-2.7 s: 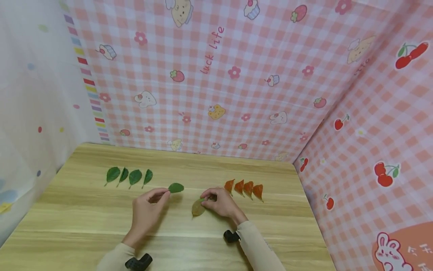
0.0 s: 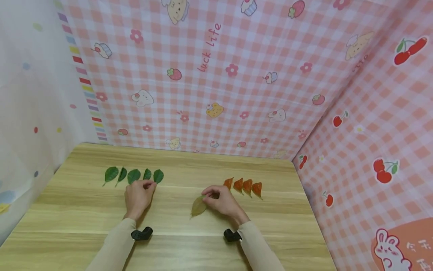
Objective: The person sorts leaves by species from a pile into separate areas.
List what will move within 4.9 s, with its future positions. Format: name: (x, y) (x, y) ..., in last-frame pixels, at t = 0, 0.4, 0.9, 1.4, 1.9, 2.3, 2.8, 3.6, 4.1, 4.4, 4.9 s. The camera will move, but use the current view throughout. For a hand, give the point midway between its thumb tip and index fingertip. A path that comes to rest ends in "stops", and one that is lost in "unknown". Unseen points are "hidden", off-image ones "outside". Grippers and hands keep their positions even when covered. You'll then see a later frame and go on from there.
orange leaf with pale underside: (198, 206) (205, 198) (206, 187) (213, 186) (217, 183) (221, 182) (227, 181) (256, 180) (272, 182) (273, 185) (269, 191)
right hand: (202, 194) (209, 189) (214, 185) (218, 181) (220, 181) (223, 179) (227, 178) (255, 178) (269, 180) (271, 183) (268, 187)

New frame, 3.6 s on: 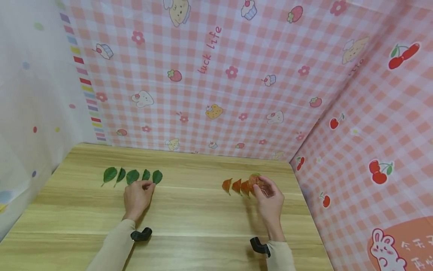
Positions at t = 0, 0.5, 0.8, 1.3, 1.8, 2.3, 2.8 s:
orange leaf with pale underside: (255, 181) (270, 183) (271, 186) (267, 191) stops
right hand: (254, 179) (268, 180) (269, 183) (266, 187) stops

